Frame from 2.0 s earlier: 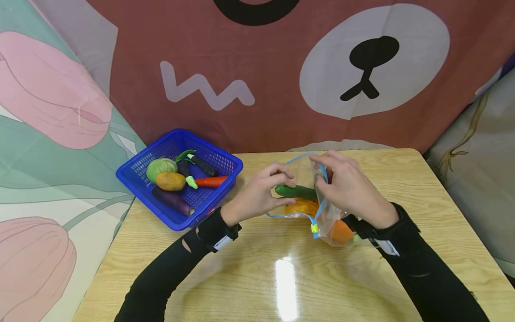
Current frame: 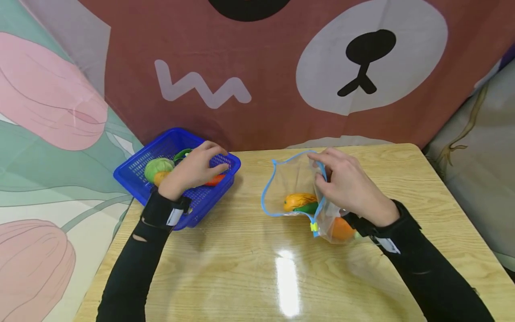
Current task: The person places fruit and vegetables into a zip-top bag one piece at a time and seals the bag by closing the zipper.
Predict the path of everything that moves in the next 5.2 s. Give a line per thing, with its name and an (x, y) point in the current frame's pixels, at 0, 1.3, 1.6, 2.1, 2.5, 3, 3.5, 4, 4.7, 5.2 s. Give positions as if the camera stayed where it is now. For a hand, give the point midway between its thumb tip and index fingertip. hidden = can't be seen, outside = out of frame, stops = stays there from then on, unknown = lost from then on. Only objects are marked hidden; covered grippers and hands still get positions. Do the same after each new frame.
yellow potato: (160, 179) (173, 182) (177, 186) (180, 175) (188, 165) (210, 167) (259, 187) (298, 194) (310, 193) (314, 192)
left hand: (229, 161) (178, 178) (177, 186) (185, 172) (191, 163) (215, 165) (266, 187) (303, 193) (313, 194) (302, 187)

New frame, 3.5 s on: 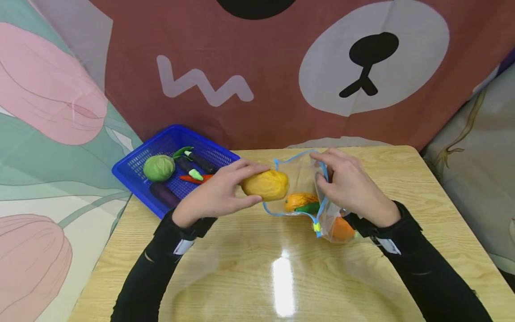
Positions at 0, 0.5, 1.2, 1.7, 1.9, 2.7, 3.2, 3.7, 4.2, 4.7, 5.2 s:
yellow potato: (266, 185) (302, 193) (312, 192) (317, 192) stops
dark eggplant with bright green cap: (187, 165) (187, 165) (187, 165) (187, 165) (187, 165) (187, 165) (187, 165) (192, 171) (193, 167) (196, 147) (218, 139)
left hand: (270, 186) (306, 193) (315, 193) (305, 186) (291, 177) (216, 156) (202, 162) (199, 173) (195, 170) (203, 149) (233, 139)

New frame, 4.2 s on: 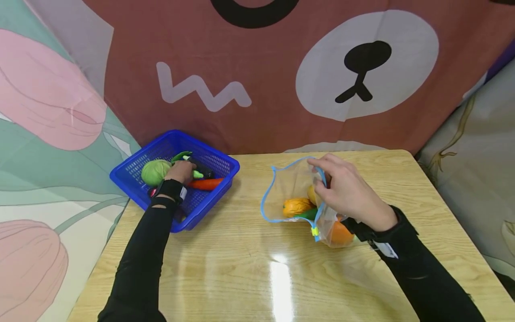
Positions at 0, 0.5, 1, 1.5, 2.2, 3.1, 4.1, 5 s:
dark eggplant with bright green cap: (192, 171) (196, 151) (219, 143) (252, 155) (302, 186) (306, 190) stops
left hand: (194, 174) (201, 153) (232, 143) (250, 150) (302, 195) (298, 198) (261, 156) (209, 160)

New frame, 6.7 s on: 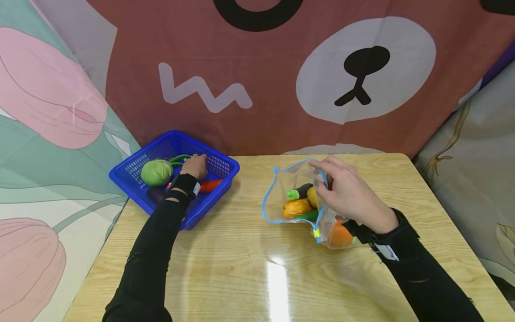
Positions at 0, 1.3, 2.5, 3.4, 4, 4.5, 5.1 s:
dark eggplant with small green tip: (203, 167) (229, 149) (290, 193) (304, 186) (306, 192) (306, 189) (302, 189)
left hand: (205, 166) (218, 150) (291, 193) (308, 191) (308, 186) (303, 194) (237, 159)

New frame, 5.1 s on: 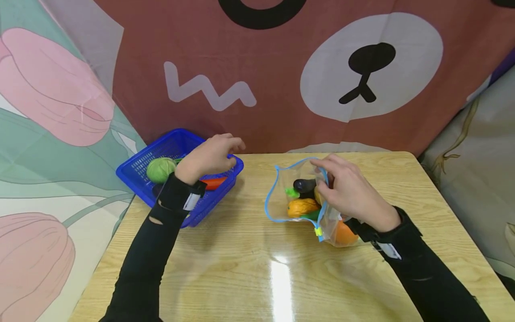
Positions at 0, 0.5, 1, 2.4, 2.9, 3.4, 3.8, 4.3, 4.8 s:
long red pepper: (212, 183) (212, 183) (212, 184) (215, 161) (226, 144) (241, 154) (264, 172) (287, 183) (298, 179)
left hand: (241, 157) (217, 169) (217, 183) (217, 165) (233, 147) (252, 155) (272, 173) (296, 186) (306, 181)

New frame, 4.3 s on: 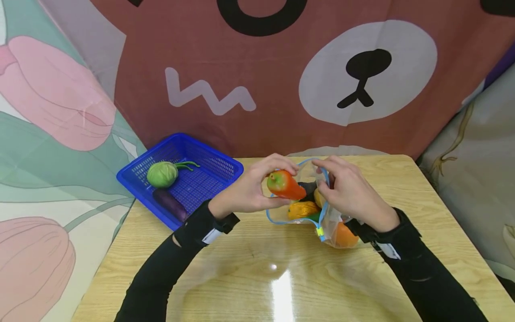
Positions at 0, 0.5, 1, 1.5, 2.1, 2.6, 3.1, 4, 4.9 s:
long red pepper: (286, 185) (297, 181) (303, 182) (309, 185) stops
left hand: (295, 188) (305, 183) (308, 184) (312, 189) (309, 193) (279, 168) (234, 155) (181, 154) (169, 169)

